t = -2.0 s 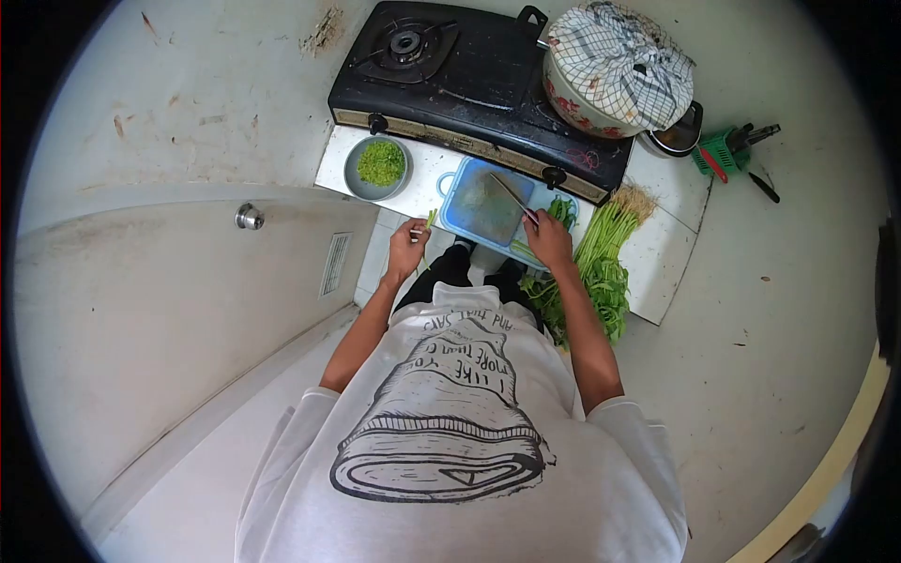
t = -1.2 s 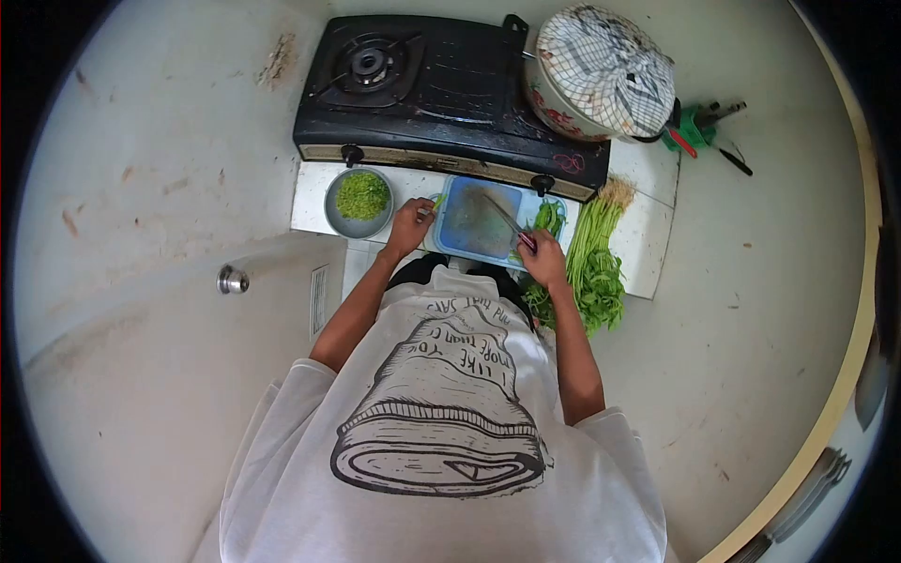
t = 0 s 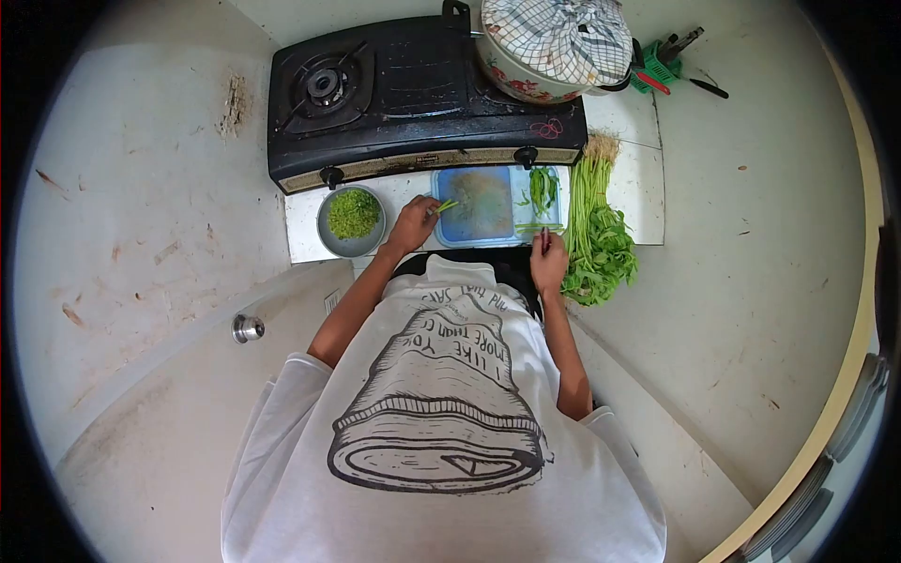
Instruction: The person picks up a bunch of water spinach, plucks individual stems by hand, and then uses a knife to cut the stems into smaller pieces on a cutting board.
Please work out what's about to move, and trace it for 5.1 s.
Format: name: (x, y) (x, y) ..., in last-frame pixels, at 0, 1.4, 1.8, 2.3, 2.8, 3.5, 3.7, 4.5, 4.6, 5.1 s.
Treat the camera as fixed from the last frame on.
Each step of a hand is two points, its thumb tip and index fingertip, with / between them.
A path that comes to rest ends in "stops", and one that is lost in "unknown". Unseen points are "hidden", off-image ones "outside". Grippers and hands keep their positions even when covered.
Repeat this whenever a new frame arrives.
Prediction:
kitchen knife: (545, 222) (474, 217) (471, 215) (465, 207) stops
left hand: (437, 216)/(439, 207) (450, 207)/(451, 198) stops
right hand: (538, 234)/(541, 241) (482, 239)/(488, 237) (480, 241)/(491, 242) (470, 229)/(481, 236) (470, 230)/(480, 237) (467, 229)/(477, 234) (471, 233)/(482, 239) stops

